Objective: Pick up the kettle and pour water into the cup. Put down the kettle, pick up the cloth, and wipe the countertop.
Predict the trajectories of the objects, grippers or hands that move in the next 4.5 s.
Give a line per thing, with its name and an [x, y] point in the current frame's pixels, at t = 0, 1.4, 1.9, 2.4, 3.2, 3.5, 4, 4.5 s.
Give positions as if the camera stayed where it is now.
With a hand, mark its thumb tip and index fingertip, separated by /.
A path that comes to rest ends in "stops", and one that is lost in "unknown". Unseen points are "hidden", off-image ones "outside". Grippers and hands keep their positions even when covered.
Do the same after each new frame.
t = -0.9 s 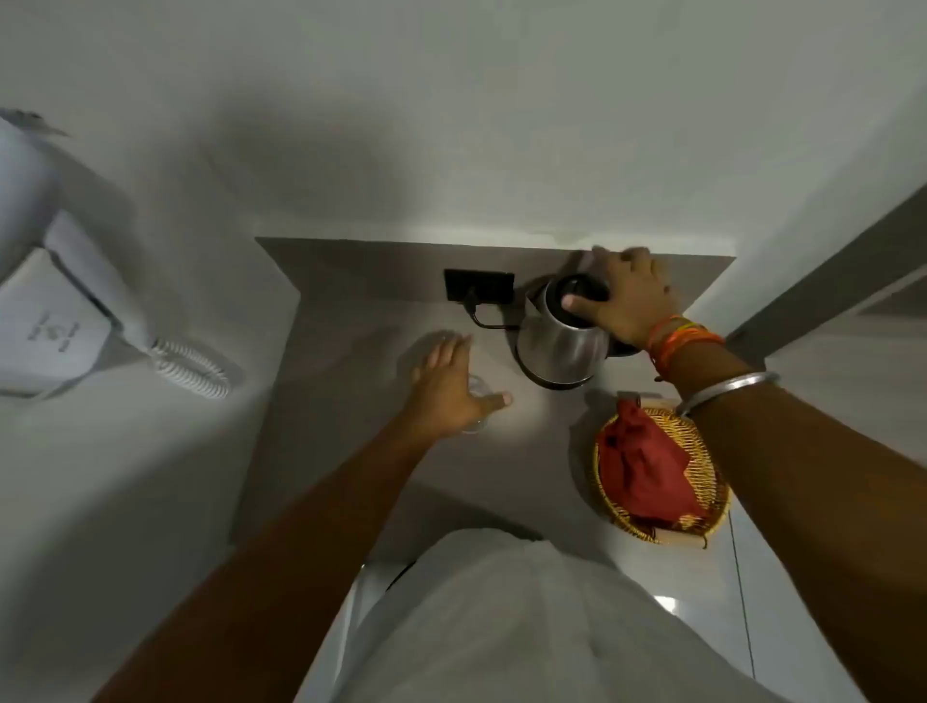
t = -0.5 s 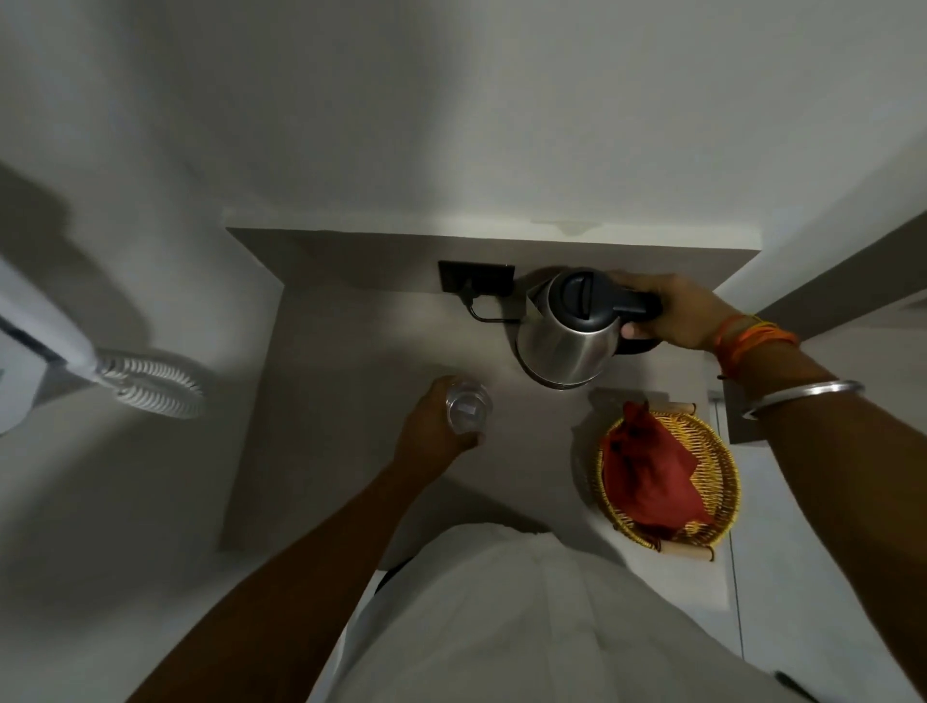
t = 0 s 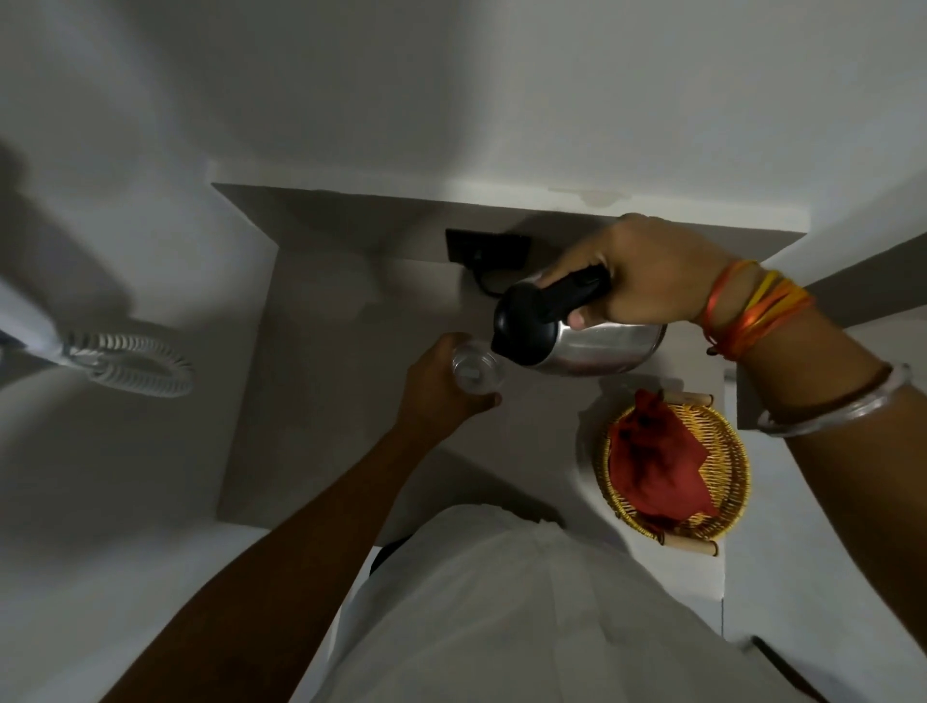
steel electric kettle with black lid and handle: [577, 325] [614, 360] [620, 360] [628, 360] [574, 300] [585, 304] stops
clear cup: [477, 370] [487, 380] [485, 378] [485, 377] [482, 374] [484, 375] [480, 379] [450, 388]
red cloth: [656, 464] [656, 464] [656, 464] [656, 464] [656, 464] [656, 464] [656, 464] [621, 442]
left hand: [502, 401]/[470, 345] [512, 413]/[479, 356] [507, 413]/[475, 357] [509, 409]/[476, 354] [509, 409]/[468, 349] [512, 410]/[473, 350] [510, 414]/[479, 356] [481, 421]/[452, 362]
right hand: [572, 317]/[535, 284] [518, 329]/[514, 299] unknown

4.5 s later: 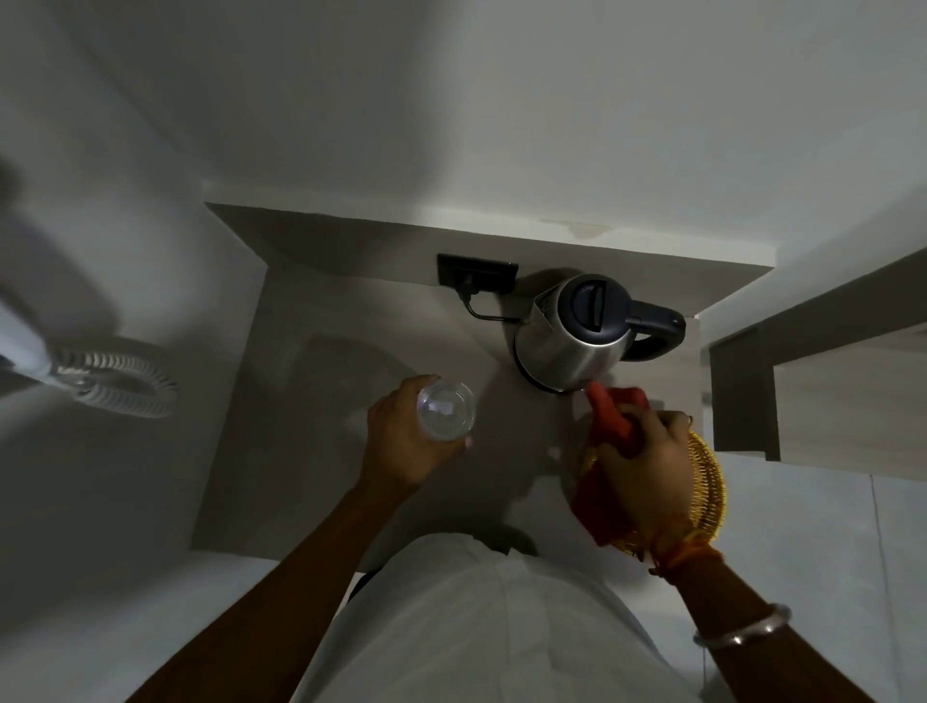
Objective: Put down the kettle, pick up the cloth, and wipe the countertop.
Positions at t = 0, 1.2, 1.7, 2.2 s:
clear cup: [445, 410] [372, 369] [386, 369] [397, 378]
red cloth: [611, 464] [436, 495] [412, 479] [426, 471]
left hand: [475, 443]/[447, 384] [407, 401]/[376, 333] [417, 393]/[380, 338] [429, 403]/[392, 348]
right hand: [601, 442]/[622, 407] [463, 540]/[433, 511] [417, 496]/[389, 471] [417, 485]/[391, 456]

